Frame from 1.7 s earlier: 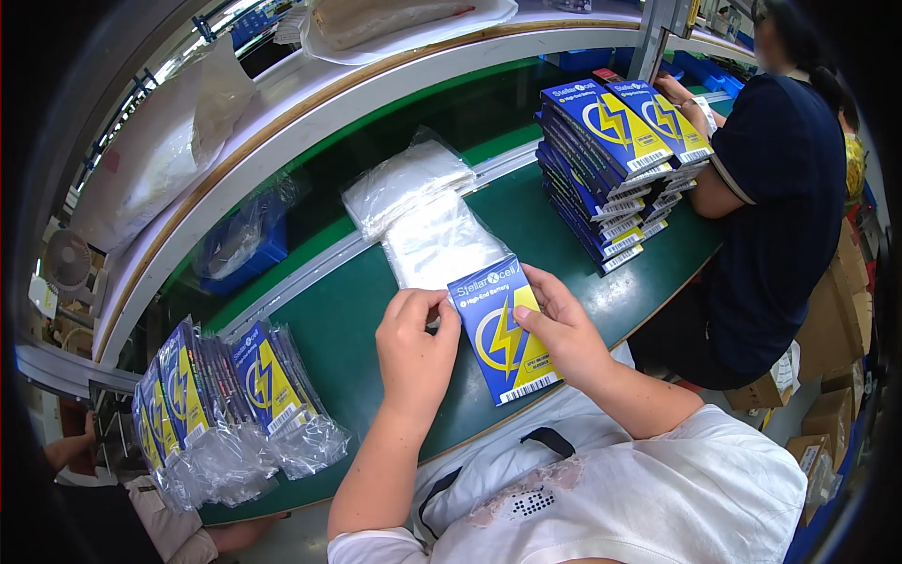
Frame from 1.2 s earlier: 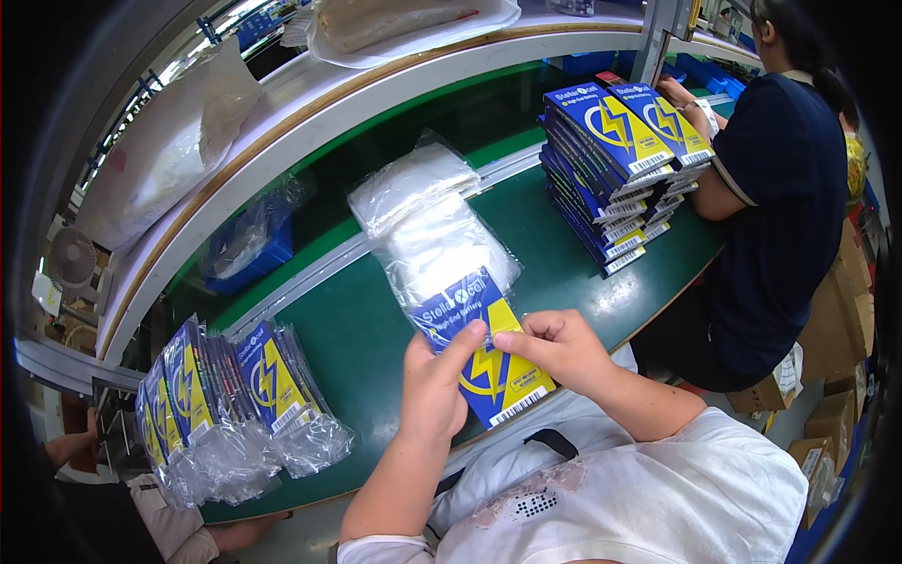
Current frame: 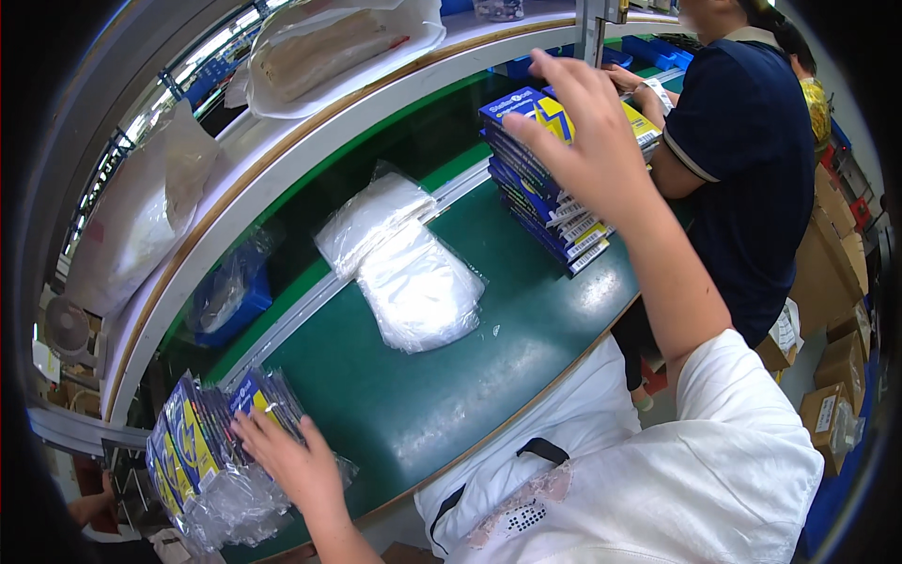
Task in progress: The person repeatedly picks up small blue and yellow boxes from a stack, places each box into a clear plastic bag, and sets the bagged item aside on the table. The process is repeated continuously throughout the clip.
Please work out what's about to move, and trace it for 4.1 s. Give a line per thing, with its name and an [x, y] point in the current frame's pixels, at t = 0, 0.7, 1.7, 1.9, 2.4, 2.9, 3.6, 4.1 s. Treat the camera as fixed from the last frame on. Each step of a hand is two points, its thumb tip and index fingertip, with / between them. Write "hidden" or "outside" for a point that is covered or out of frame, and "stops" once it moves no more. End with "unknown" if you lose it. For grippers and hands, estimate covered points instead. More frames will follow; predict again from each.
blue and yellow battery box: [536, 124] [518, 267] [454, 323] [441, 337] [498, 321] [260, 396] [255, 424] [255, 424]
blue and yellow battery box: hidden [552, 140] [552, 140] [552, 140] [552, 140] [552, 140] [514, 181] [493, 352]
clear plastic bag: [420, 289] [420, 289] [422, 280] [410, 292] [501, 325] [266, 412] [274, 443] [274, 443]
left hand: [300, 424]/[253, 406] [415, 329]/[415, 305] [408, 334]/[396, 316] [415, 329]/[415, 311] [445, 357]/[474, 339] [284, 427]/[244, 402] [418, 339]/[427, 318] [428, 343]/[432, 319]
right hand: [515, 122]/[542, 62] [510, 234]/[471, 269] [462, 310]/[470, 315] [451, 340]/[456, 337] [522, 319]/[493, 316] [492, 238]/[480, 182] [520, 238]/[514, 136] [496, 319]/[478, 321]

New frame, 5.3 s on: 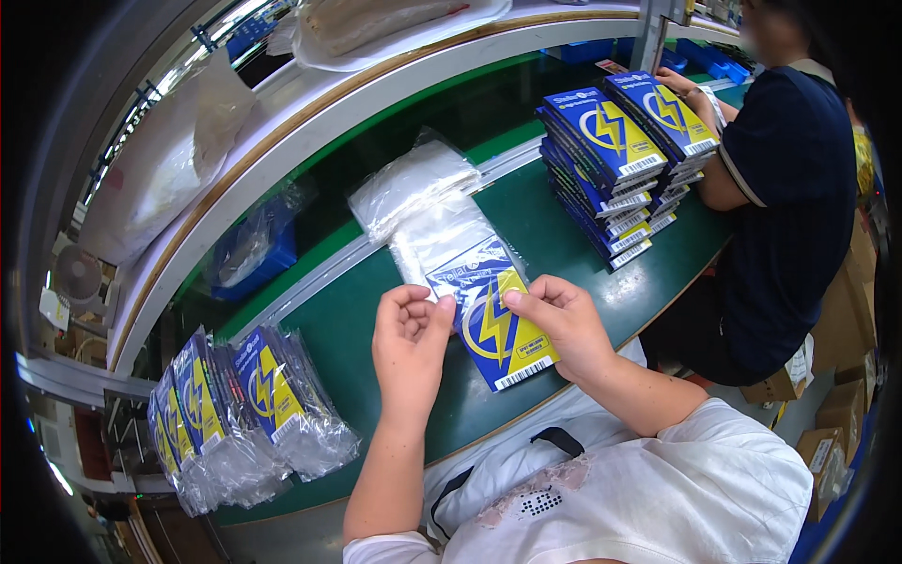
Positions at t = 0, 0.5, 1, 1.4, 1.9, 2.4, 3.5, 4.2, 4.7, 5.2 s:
blue and yellow battery box: [493, 316] [480, 249] [415, 371] [256, 379] stops
blue and yellow battery box: [667, 113] [667, 113] [667, 113] [667, 113] [667, 113] [667, 113] [667, 113] [647, 100] [583, 267] [528, 375]
clear plastic bag: [459, 264] [482, 269] [401, 397] [280, 407] stops
left hand: [448, 302]/[432, 291] [505, 336]/[524, 317] [406, 379]/[386, 321] [293, 390]/[276, 359] [232, 347]/[213, 339] [236, 351]/[225, 324] [154, 422]/[142, 415] [447, 322]/[455, 299] [456, 305]/[457, 289] [454, 307]/[450, 300]
right hand: [512, 295]/[518, 308] [523, 314]/[508, 252] [482, 462]/[430, 411] [480, 393]/[456, 370] [490, 378]/[473, 359] [515, 349]/[499, 336] [595, 259]/[579, 252] [632, 117]/[659, 82] [584, 229]/[547, 263] [535, 350]/[488, 324]

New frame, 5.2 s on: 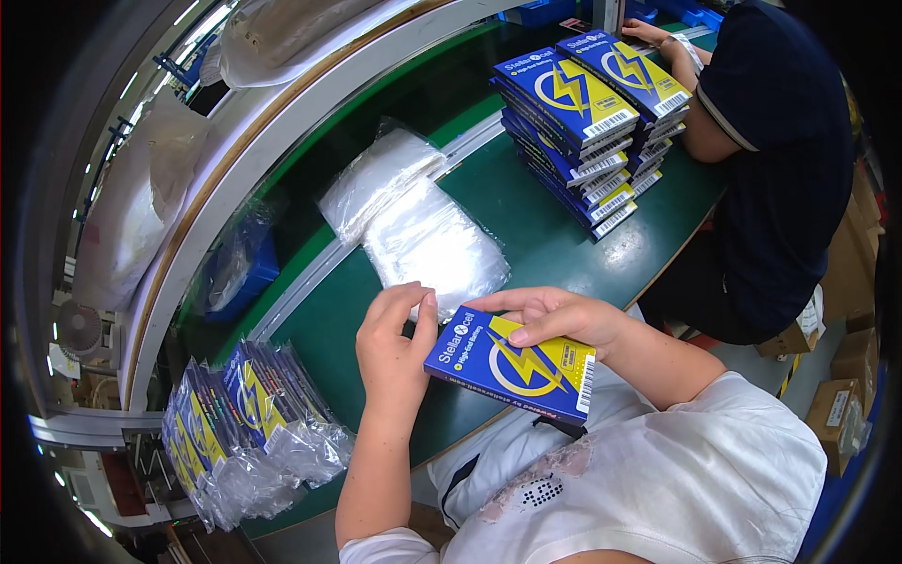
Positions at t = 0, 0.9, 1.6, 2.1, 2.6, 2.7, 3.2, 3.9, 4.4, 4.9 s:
blue and yellow battery box: [513, 364] [493, 324] [406, 329] [470, 337] [248, 396] [247, 393] [246, 401] stops
blue and yellow battery box: [567, 96] [567, 96] [567, 96] [567, 96] [567, 96] [567, 96] [567, 96] [513, 87] [509, 368] [519, 346]
clear plastic bag: [433, 251] [425, 249] [376, 295] [474, 338] [271, 418] stops
left hand: [429, 300]/[425, 294] [414, 318]/[413, 299] [407, 343]/[403, 305] [447, 379]/[453, 327] [276, 406]/[249, 392] [274, 402]/[244, 390] [441, 339]/[444, 313] [440, 308]/[439, 295] [443, 307]/[438, 301] [427, 320]/[430, 312]
right hand: [514, 338]/[468, 314] [492, 302]/[476, 282] [479, 392]/[433, 262] [463, 466]/[421, 457] [480, 377]/[456, 351] [475, 375]/[454, 351] [521, 74]/[550, 22] [519, 136]/[535, 58] [509, 336]/[472, 321] [512, 323]/[488, 283]

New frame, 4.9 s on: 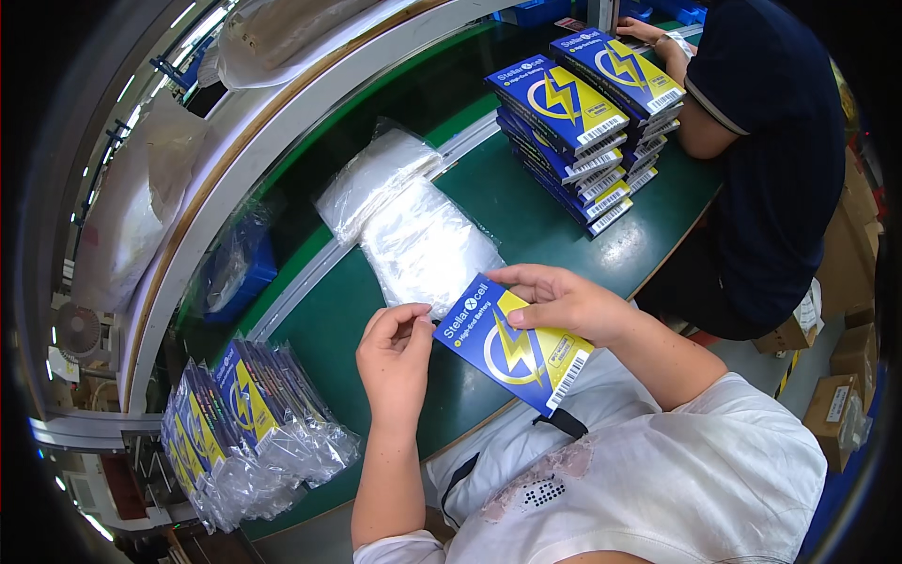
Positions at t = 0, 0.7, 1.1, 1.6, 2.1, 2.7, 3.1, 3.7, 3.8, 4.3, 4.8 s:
blue and yellow battery box: [516, 343] [478, 312] [401, 334] [488, 323] [237, 391] [242, 400] stops
blue and yellow battery box: [558, 104] [558, 104] [558, 104] [558, 104] [558, 104] [529, 108] [515, 166] [504, 339] [516, 335] [470, 320] [447, 236]
clear plastic bag: [430, 254] [433, 259] [374, 316] [484, 331] [263, 421] stops
clear plastic bag: hidden hidden [419, 255] [419, 255] [419, 255] [419, 255] [417, 256] [417, 255] [418, 255] [429, 277] [453, 264]
left hand: [424, 318]/[427, 310] [436, 342]/[406, 298] [381, 337]/[370, 308] [438, 353]/[462, 316] [263, 408]/[235, 382] [444, 324]/[449, 302] [432, 303]/[432, 283] [431, 319]/[430, 308] [425, 311]/[426, 307] [425, 320]/[421, 303] [479, 358]/[506, 335]
right hand: [508, 320]/[485, 281] [487, 291]/[490, 296] [477, 395]/[447, 289] [462, 434]/[437, 432] [480, 352]/[460, 338] [519, 144]/[526, 99] [517, 190]/[530, 127] [503, 317]/[473, 294] [514, 316]/[485, 290] [486, 313]/[500, 324] [514, 301]/[485, 251]

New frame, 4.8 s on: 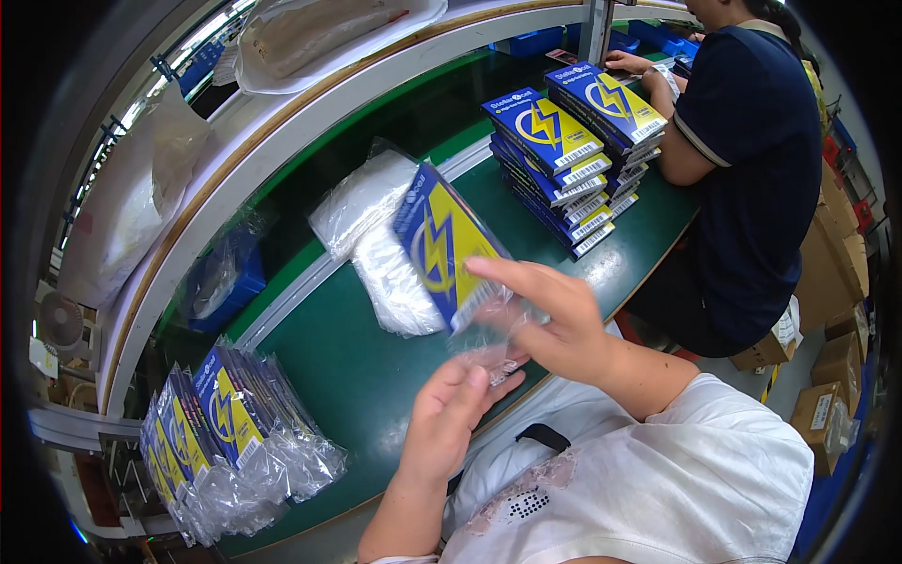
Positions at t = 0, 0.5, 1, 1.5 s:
blue and yellow battery box: [448, 250] [393, 339] [220, 398] [225, 408]
blue and yellow battery box: [609, 100] [609, 100] [609, 100] [580, 100]
clear plastic bag: [455, 275] [394, 356] [245, 426] [247, 432]
left hand: [474, 368]/[498, 347] [386, 401]/[353, 333] [248, 404]/[203, 384] [420, 328]/[430, 302]
right hand: [508, 313]/[486, 263] [471, 465]/[423, 475] [570, 113]/[573, 72] [570, 116]/[586, 77]

